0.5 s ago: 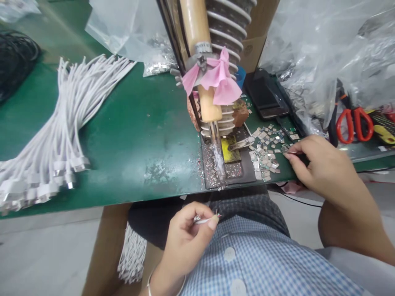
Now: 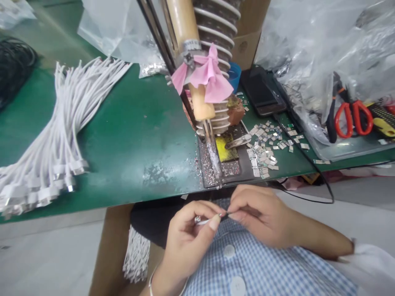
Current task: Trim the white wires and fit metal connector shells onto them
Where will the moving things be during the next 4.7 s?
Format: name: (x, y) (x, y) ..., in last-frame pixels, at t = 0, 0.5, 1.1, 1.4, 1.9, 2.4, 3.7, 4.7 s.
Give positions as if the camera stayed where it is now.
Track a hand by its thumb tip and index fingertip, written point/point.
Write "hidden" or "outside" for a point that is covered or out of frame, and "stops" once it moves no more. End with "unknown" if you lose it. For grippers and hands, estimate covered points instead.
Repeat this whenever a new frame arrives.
white cable: (204, 221) (207, 220) (200, 205) (199, 196) (198, 191) (198, 191) (197, 193) (200, 198)
small metal connector: (225, 215) (224, 212) (225, 193) (225, 187) (227, 184) (226, 183) (225, 184) (224, 187)
left hand: (217, 216)/(218, 224) (219, 215)/(218, 224) (216, 198)/(214, 206) (218, 189)/(215, 198) (217, 186)/(213, 192) (217, 185)/(212, 194) (216, 187)/(215, 193) (218, 189)/(218, 197)
right hand: (234, 214)/(232, 219) (228, 211)/(223, 215) (238, 200)/(235, 209) (240, 198)/(239, 208) (240, 193)/(242, 201) (238, 191)/(240, 199) stops

